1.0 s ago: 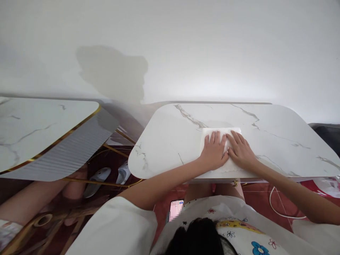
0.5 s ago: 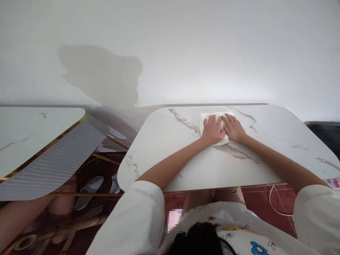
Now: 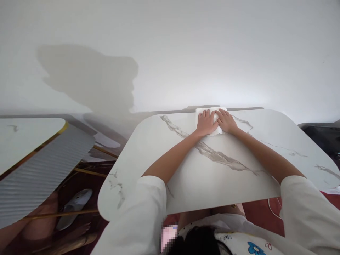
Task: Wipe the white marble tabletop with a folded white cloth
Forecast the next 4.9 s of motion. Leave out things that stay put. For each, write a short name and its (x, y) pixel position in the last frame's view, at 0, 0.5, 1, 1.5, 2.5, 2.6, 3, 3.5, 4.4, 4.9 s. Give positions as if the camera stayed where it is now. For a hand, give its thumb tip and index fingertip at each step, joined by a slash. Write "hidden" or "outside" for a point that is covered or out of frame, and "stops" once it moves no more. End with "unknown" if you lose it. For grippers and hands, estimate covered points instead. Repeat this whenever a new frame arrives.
folded white cloth: (211, 120) (211, 118) (219, 131) (229, 152) (232, 138) (232, 135) (228, 122) (226, 116) (241, 137) (251, 156)
left hand: (216, 121)/(214, 112) (215, 120)/(214, 110) (224, 132)/(221, 120) (236, 156)/(231, 139) (239, 142)/(236, 128) (238, 137)/(235, 125) (235, 123)/(232, 113) (233, 116)/(231, 108) (249, 140)/(245, 127) (262, 161)/(257, 144)
right hand: (218, 118)/(215, 111) (218, 117)/(215, 110) (227, 129)/(223, 120) (238, 151)/(233, 138) (242, 137)/(237, 127) (240, 133)/(236, 124) (237, 120)/(233, 113) (235, 114)/(231, 108) (251, 135)/(246, 126) (263, 155)/(257, 142)

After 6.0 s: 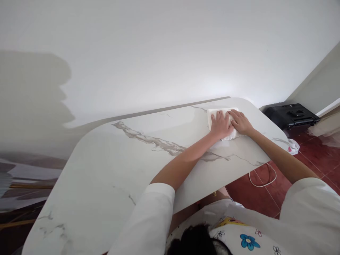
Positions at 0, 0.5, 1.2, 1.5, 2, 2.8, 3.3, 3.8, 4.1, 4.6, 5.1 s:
folded white cloth: (223, 123) (220, 112) (220, 109) (227, 116) (242, 137) (241, 128) (237, 113) (234, 107) (236, 108) (249, 120) (262, 133)
left hand: (231, 124)/(227, 114) (228, 112)/(224, 103) (227, 109)/(224, 101) (235, 118)/(231, 108) (251, 140)/(247, 127) (251, 130)/(247, 119) (246, 114)/(242, 105) (244, 106)/(240, 99) (245, 107)/(242, 100) (259, 121)/(255, 112) (271, 136)/(268, 124)
right hand: (232, 120)/(228, 112) (228, 109)/(225, 102) (228, 106)/(225, 100) (236, 115)/(232, 107) (252, 136)/(248, 125) (251, 126)/(246, 117) (245, 111)/(241, 105) (243, 104)/(239, 98) (245, 105)/(242, 100) (259, 118)/(254, 111) (272, 134)/(267, 125)

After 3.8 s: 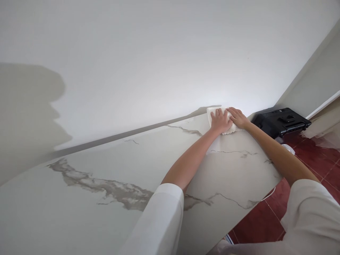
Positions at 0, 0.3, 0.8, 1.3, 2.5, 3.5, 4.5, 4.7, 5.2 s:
folded white cloth: (221, 120) (223, 121) (238, 135) (255, 152) (221, 134) (215, 126) (234, 183) (231, 182) (199, 148)
left hand: (231, 119)/(226, 111) (232, 121)/(228, 112) (249, 137)/(244, 125) (266, 157)/(261, 141) (229, 134)/(225, 123) (223, 127)/(219, 117) (247, 191)/(239, 166) (244, 192)/(235, 166) (209, 153)/(204, 137)
right hand: (230, 116)/(226, 110) (232, 117)/(229, 111) (249, 133)/(244, 123) (266, 154)/(260, 141) (228, 131)/(222, 124) (223, 123)/(219, 115) (245, 179)/(239, 160) (241, 178)/(234, 160) (208, 144)/(205, 133)

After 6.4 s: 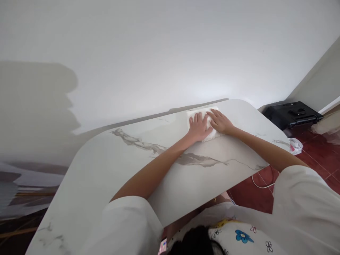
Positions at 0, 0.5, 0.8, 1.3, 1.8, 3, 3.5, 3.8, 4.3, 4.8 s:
folded white cloth: (203, 123) (212, 152) (212, 163) (197, 148) (183, 122) (182, 158) (179, 180) (166, 161) (152, 139) (143, 129)
left hand: (211, 127)/(206, 115) (221, 159)/(213, 142) (222, 172)/(213, 151) (206, 152)/(198, 137) (189, 126)/(185, 114) (191, 167)/(184, 147) (188, 193)/(179, 167) (174, 173)/(167, 151) (151, 139)/(145, 126) (141, 126)/(138, 118)
right hand: (211, 121)/(207, 112) (220, 149)/(214, 137) (219, 160)/(212, 146) (203, 142)/(197, 132) (189, 118)/(185, 110) (190, 154)/(186, 140) (186, 175)/(179, 158) (172, 159)/(168, 144) (155, 135)/(151, 125) (145, 125)/(143, 116)

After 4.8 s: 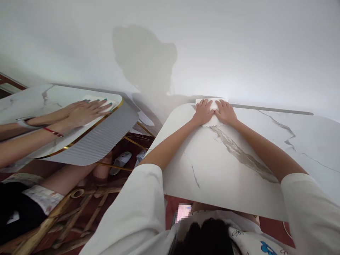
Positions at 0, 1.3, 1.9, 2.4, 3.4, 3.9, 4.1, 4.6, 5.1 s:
folded white cloth: (212, 112) (203, 163) (193, 141) (187, 119) (175, 127) (164, 155) (167, 169) (175, 163) (184, 128)
left hand: (213, 110)/(212, 102) (205, 165)/(202, 147) (194, 143)/(191, 129) (187, 119)/(186, 109) (177, 129)/(174, 116) (167, 158)/(164, 141) (171, 174)/(166, 154) (179, 166)/(176, 147) (186, 130)/(185, 117)
right hand: (216, 110)/(216, 102) (209, 163)/(208, 146) (197, 141)/(197, 127) (190, 117)/(190, 108) (180, 126)/(179, 114) (170, 154)/(169, 138) (174, 169)/(172, 150) (181, 163)/(180, 145) (188, 128)/(188, 117)

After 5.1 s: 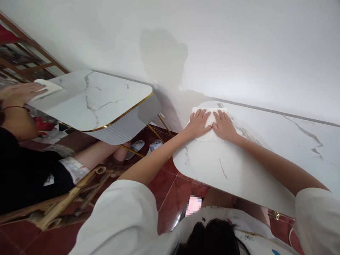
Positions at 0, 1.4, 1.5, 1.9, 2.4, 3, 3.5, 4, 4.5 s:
folded white cloth: (209, 123) (215, 116) (215, 119) (221, 144) (232, 167) (234, 126) (235, 112) (240, 117) (251, 140)
left hand: (211, 125)/(210, 113) (217, 118)/(215, 107) (219, 123)/(216, 111) (226, 148)/(222, 133) (235, 172)/(234, 151) (238, 129)/(236, 117) (238, 113)/(238, 104) (243, 120)/(242, 109) (256, 145)/(254, 130)
right hand: (214, 123)/(214, 113) (220, 115)/(219, 106) (221, 120)/(220, 111) (228, 145)/(227, 132) (240, 168)/(239, 151) (241, 126)/(241, 117) (242, 110)/(242, 103) (247, 117)/(247, 108) (259, 140)/(259, 128)

